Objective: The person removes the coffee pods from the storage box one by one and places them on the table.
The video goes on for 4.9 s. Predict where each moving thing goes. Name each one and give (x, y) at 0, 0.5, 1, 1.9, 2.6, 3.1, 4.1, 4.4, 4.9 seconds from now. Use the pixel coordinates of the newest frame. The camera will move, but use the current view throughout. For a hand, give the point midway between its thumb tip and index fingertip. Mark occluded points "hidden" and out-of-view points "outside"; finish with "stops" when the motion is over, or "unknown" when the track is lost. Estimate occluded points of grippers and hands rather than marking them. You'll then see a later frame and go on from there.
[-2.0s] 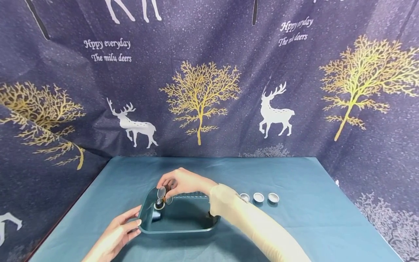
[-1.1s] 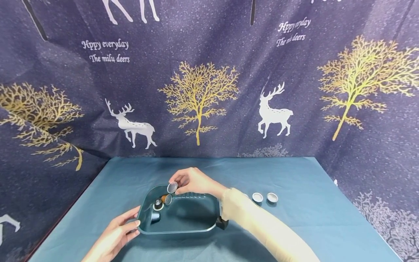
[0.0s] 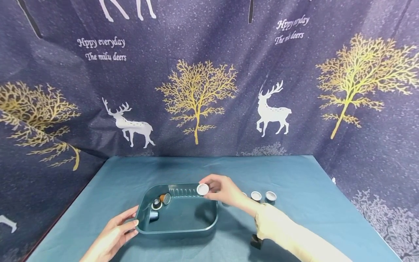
dark coffee pod with silver lid: (204, 189) (217, 194) (225, 202) (230, 213) stops
right hand: (201, 192) (216, 197) (223, 203) (230, 216) (230, 217) (230, 218) (230, 211) (230, 204) (227, 193)

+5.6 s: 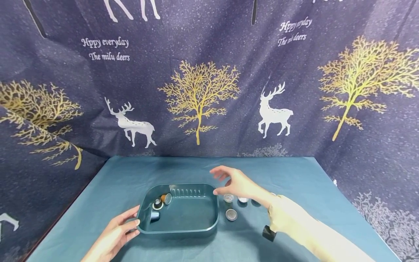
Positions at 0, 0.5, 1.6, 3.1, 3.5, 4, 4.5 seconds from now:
orange coffee pod: (166, 199) (166, 199) (166, 199) (163, 207) (166, 208) (167, 209) (169, 198)
right hand: (210, 183) (197, 179) (171, 186) (163, 211) (165, 213) (165, 213) (165, 205)

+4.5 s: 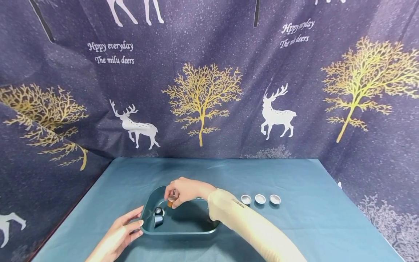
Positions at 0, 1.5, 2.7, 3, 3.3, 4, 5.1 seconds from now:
orange coffee pod: (172, 199) (194, 192) (220, 194) (226, 197) (231, 198) (245, 206) (251, 217)
right hand: (168, 205) (189, 195) (217, 197) (223, 198) (228, 200) (242, 208) (248, 220)

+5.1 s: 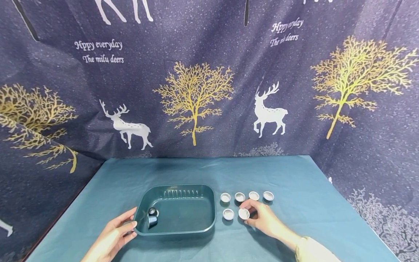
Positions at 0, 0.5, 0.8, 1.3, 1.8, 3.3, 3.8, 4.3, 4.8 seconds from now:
right hand: (242, 217) (242, 218) (243, 218) (242, 217) (241, 211) (238, 188) (228, 178) (215, 175) (203, 168)

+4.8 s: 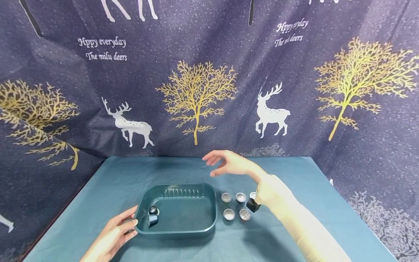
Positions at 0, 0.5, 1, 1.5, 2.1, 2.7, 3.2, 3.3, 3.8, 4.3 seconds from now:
black coffee pod with silver lid: (153, 210) (153, 210) (153, 210) (153, 210) (153, 210) (153, 210) (154, 209) (155, 209) (156, 206) (157, 194)
right hand: (205, 168) (192, 162) (176, 165) (157, 183) (150, 202) (150, 215) (151, 214) (152, 214) (153, 208) (151, 195)

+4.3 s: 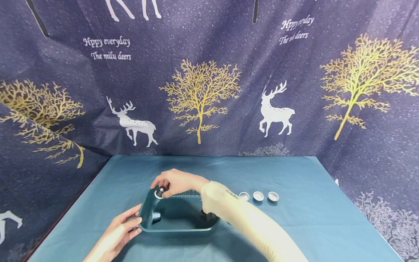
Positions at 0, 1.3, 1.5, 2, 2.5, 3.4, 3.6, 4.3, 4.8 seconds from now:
black coffee pod with silver lid: (160, 192) (173, 188) (176, 187) (188, 192) (207, 193) (245, 198) (250, 200) (262, 206) (264, 211)
right hand: (155, 194) (169, 191) (173, 189) (185, 194) (203, 195) (242, 200) (247, 201) (259, 208) (262, 214)

